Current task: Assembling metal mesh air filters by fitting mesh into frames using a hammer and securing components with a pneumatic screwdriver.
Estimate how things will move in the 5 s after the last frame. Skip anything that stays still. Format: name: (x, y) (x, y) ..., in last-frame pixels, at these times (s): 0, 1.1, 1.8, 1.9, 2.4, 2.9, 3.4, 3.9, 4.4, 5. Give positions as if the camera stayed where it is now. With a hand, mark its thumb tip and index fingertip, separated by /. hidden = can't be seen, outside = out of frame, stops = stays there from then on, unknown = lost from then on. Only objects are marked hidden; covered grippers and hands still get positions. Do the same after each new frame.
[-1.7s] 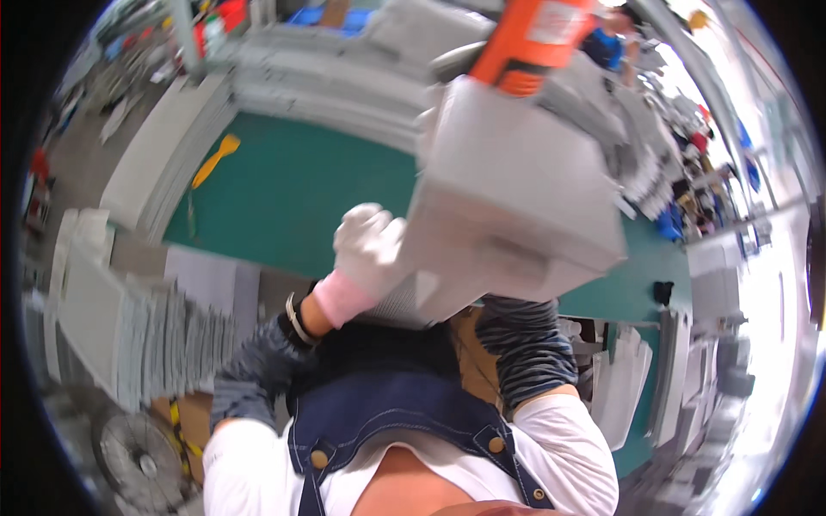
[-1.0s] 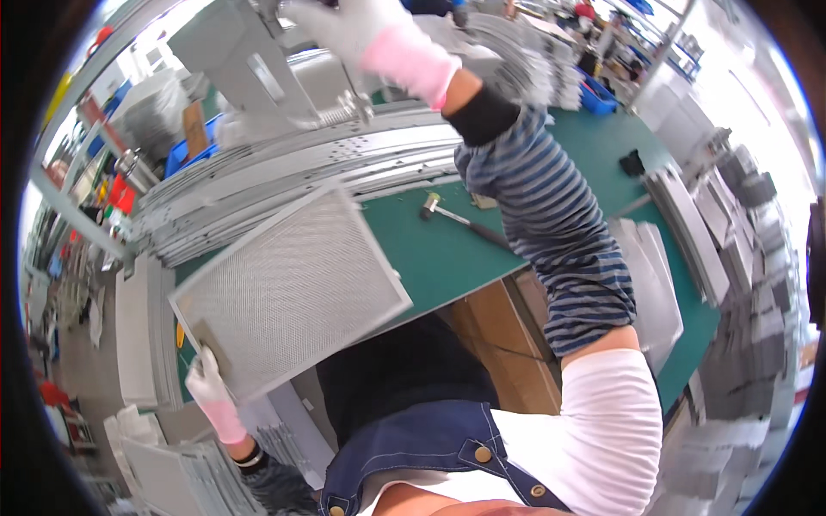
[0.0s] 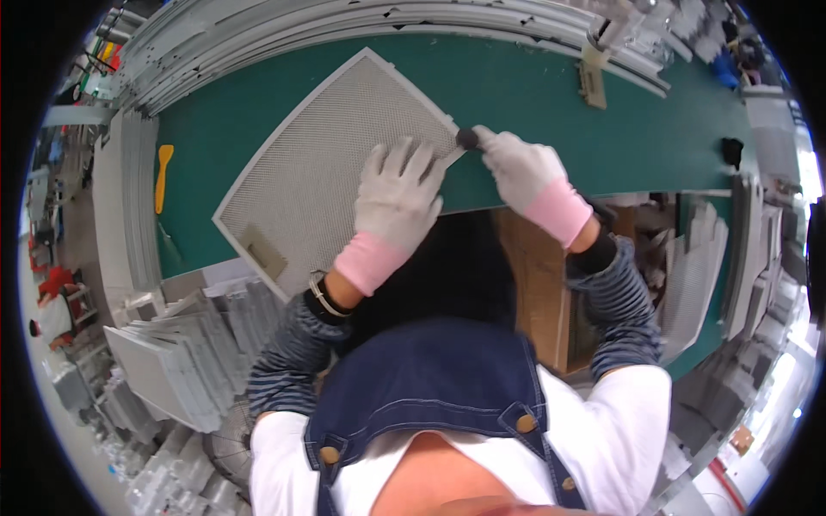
framed metal mesh filter: (333, 170) (336, 169) (332, 186) (339, 201) (223, 186) (238, 171) (231, 174) (332, 199) (315, 208) (338, 113)
small black-handled hammer: (483, 144) (546, 147) (541, 149) (540, 148) (552, 140) (601, 136) (526, 147) (516, 117) (533, 138) (533, 138)
left hand: (432, 203)/(441, 168) (452, 205)/(452, 156) (455, 204)/(451, 162) (449, 220)/(459, 196) (417, 171)/(415, 158) (448, 144)/(430, 135) (432, 159)/(414, 152) (313, 316)/(307, 302) (291, 272)/(298, 254) (338, 194)/(350, 169)
right hand: (491, 159)/(480, 131) (530, 144)/(529, 132) (529, 143)/(529, 134) (529, 144)/(529, 135) (529, 142)/(526, 126) (565, 123)/(536, 68) (522, 132)/(505, 109) (509, 103)/(510, 83) (342, 256)/(329, 241) (387, 211)/(335, 140)

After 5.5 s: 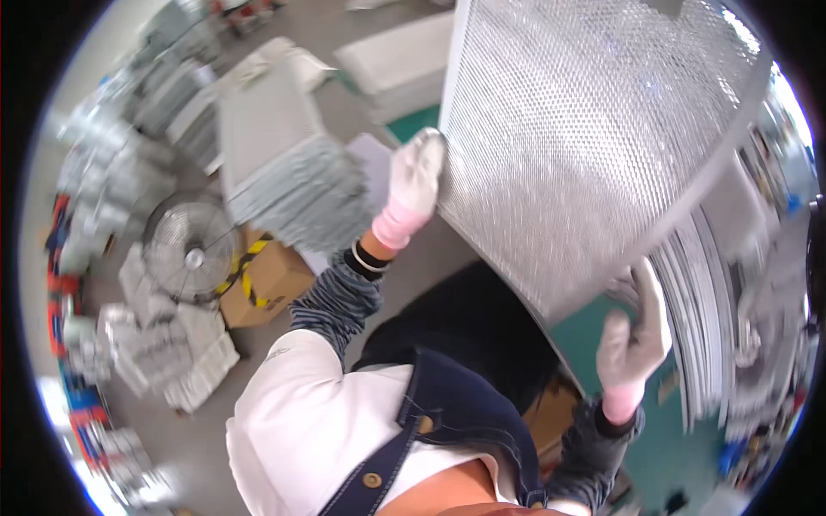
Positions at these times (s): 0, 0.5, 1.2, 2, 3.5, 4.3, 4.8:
framed metal mesh filter: (581, 142) (256, 119) (266, 121) stops
notched metal mesh sheet: (394, 54) (394, 54) (416, 51) (393, 55) (558, 262) (552, 277) (526, 244)
notched metal mesh sheet: (703, 148) (703, 148) (703, 148) (708, 160) (687, 396) (571, 285) (535, 253)
left hand: (432, 148)/(433, 139) (217, 148)/(203, 142) (511, 71)/(495, 49) (510, 46)/(501, 26) (598, 144)/(608, 173) (599, 184)/(605, 182) (587, 163)/(598, 168)
right hand: (605, 301)/(631, 263) (712, 286)/(715, 280) (715, 212)/(728, 184) (767, 227)/(772, 218) (705, 419)/(733, 398) (609, 316)/(615, 301) outside

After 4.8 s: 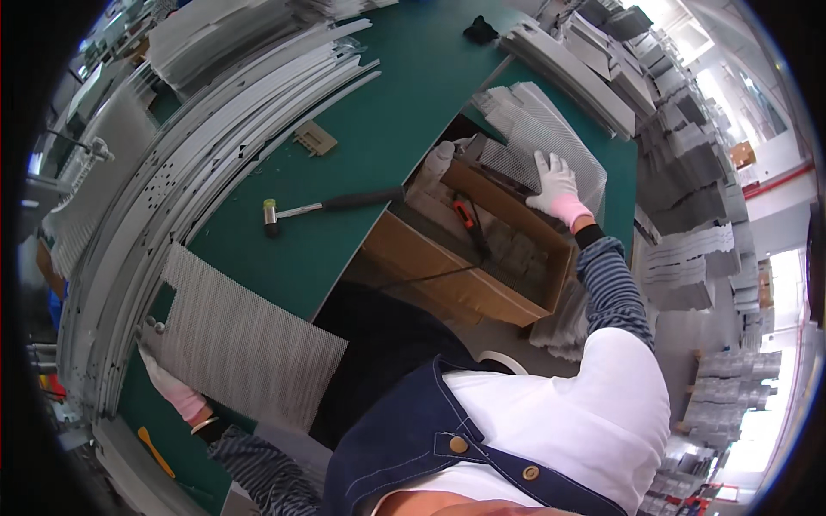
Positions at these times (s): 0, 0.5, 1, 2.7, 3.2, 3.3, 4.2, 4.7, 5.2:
notched metal mesh sheet: (245, 342) (247, 331) (242, 352) (286, 367) (285, 372) (286, 372) (288, 374) (287, 378) (281, 378)
notched metal mesh sheet: (245, 342) (253, 324) hidden hidden hidden hidden hidden hidden hidden
notched metal mesh sheet: (545, 144) (347, 215) (241, 354) (283, 369) (283, 373) (284, 373) (285, 376) (283, 380) (277, 380)
gray plastic filter latch: (314, 138) (314, 138) (314, 138) hidden (211, 227) (204, 252) (208, 315) (231, 330) (226, 335)
left hand: (144, 345)/(144, 322) (152, 356)/(151, 334) (136, 353)/(138, 324) (239, 335)/(234, 327) (246, 330)/(223, 296) (248, 331)/(228, 296) (217, 345)/(216, 337) (212, 346)/(212, 334) (210, 353)/(208, 337)
right hand: (537, 201)/(542, 153) (481, 145)/(454, 94) (246, 290)/(235, 279) (278, 162)/(301, 139) (237, 221)/(227, 212) (221, 251)/(209, 240) (217, 304)/(206, 305) (257, 326)/(231, 313) (256, 342)/(247, 322)

